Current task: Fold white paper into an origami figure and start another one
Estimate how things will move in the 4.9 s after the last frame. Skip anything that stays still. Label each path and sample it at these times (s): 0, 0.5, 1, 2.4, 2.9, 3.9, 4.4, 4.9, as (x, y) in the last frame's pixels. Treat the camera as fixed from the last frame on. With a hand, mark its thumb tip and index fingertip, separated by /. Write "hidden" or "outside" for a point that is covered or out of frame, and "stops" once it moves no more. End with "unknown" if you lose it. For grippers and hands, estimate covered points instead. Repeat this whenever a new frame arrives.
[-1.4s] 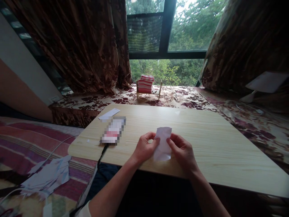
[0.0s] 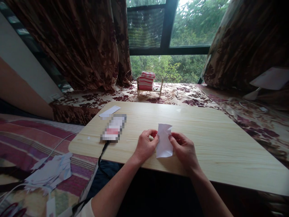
left hand: (158, 136)/(160, 135) (157, 136)/(159, 135) (156, 136)/(159, 134) (156, 137)/(159, 132) (155, 136)/(156, 128) (159, 151)/(161, 147) (158, 151)/(160, 146) (156, 150)/(159, 147)
right hand: (169, 136)/(168, 135) (169, 135)/(168, 134) (170, 133)/(168, 134) (170, 134)/(169, 134) (170, 134)/(168, 136) (170, 136)/(168, 136) (165, 138)/(165, 140) (166, 137)/(165, 140)

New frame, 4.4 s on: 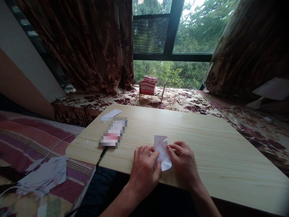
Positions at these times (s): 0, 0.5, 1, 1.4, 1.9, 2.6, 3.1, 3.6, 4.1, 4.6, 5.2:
left hand: (159, 161)/(161, 156) (157, 160)/(160, 157) (158, 152)/(161, 150) (161, 153)/(164, 150) (160, 152)/(161, 150) (159, 152)/(160, 150) (161, 153)/(163, 149) (156, 141)/(155, 142) (160, 141)/(161, 145) (159, 144)/(158, 148) (158, 148)/(158, 154)
right hand: (167, 147)/(166, 148) (168, 146)/(166, 148) (167, 147)/(166, 149) (168, 147)/(165, 146) (167, 150)/(163, 149) (167, 151)/(163, 150) (166, 151)/(164, 147) (169, 144)/(168, 146) (165, 146)/(164, 151) (169, 144)/(168, 150) (172, 143)/(170, 145)

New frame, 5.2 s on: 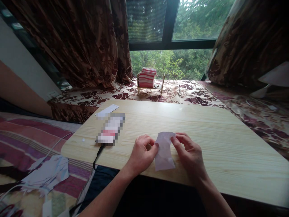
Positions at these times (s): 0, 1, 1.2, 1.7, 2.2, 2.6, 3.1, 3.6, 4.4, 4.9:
left hand: (156, 144)/(157, 150) (157, 144)/(157, 150) (157, 144)/(157, 150) (156, 142)/(158, 148) (156, 142)/(158, 149) (156, 142)/(158, 148) (152, 143)/(155, 138) (159, 150)/(160, 147) stops
right hand: (172, 138)/(170, 140) (172, 138)/(169, 141) (171, 138)/(170, 141) (172, 139)/(170, 142) (171, 139)/(169, 141) (171, 139)/(169, 141) (169, 140)/(166, 141) (163, 143)/(163, 143) (166, 149)/(160, 147) (167, 149)/(165, 150)

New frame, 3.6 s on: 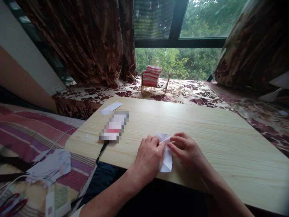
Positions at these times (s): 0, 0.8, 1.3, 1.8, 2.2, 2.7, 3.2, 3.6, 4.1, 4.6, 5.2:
creased white origami paper: (165, 153) (166, 154) (166, 156) (166, 156) (166, 157) (166, 156) (163, 156) (163, 156) (162, 156) stops
left hand: (163, 150)/(165, 147) (163, 150)/(164, 144) (163, 151)/(165, 145) (164, 152)/(165, 147) (164, 152)/(165, 147) (164, 153)/(164, 152) (159, 145)/(161, 143) (159, 146)/(161, 147) (160, 146)/(162, 148) (161, 149)/(161, 150) (158, 152)/(160, 151)
right hand: (168, 143)/(167, 143) (171, 149)/(165, 147) (172, 149)/(169, 150) (172, 148)/(169, 148) (172, 148)/(166, 145) (175, 151)/(168, 148) (173, 152)/(168, 150) (173, 152)/(172, 155) (172, 153)/(167, 149) (169, 153)/(162, 147) (167, 153)/(160, 145)

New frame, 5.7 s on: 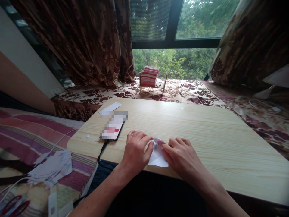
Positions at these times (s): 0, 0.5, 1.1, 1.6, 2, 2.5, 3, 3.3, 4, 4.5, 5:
left hand: (153, 142)/(153, 140) (156, 142)/(155, 145) (159, 148)/(159, 147) (159, 146)/(158, 148) (157, 146)/(158, 147) (160, 147)/(160, 146) (160, 147)/(159, 147) (160, 146)/(160, 146) (159, 147)/(158, 147) (159, 146)/(157, 144) (158, 147)/(157, 144)
right hand: (163, 150)/(159, 144) (170, 152)/(168, 142) (166, 152)/(165, 153) (164, 147)/(165, 152) (165, 149)/(166, 154) (168, 149)/(166, 153) (169, 149)/(165, 153) (171, 148)/(164, 148) (167, 148)/(159, 145) stops

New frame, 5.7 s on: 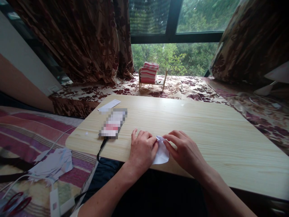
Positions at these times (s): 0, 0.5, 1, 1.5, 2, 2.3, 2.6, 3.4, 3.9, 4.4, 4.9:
left hand: (157, 142)/(158, 143) (157, 145)/(158, 146) (158, 146)/(159, 147) (156, 148)/(159, 144) (154, 151)/(160, 143) (162, 157)/(164, 144) (171, 160)/(167, 142) (176, 162)/(163, 142) (174, 163)/(163, 143) (170, 162)/(162, 143) (164, 154)/(160, 140)
right hand: (165, 141)/(162, 140) (168, 147)/(162, 143) (165, 149)/(158, 143) (170, 148)/(159, 142) (173, 148)/(160, 142) (180, 145)/(167, 138) (179, 142)/(165, 134) (172, 144)/(157, 142) (170, 146)/(157, 144) (178, 145)/(162, 142) (173, 142)/(164, 138)

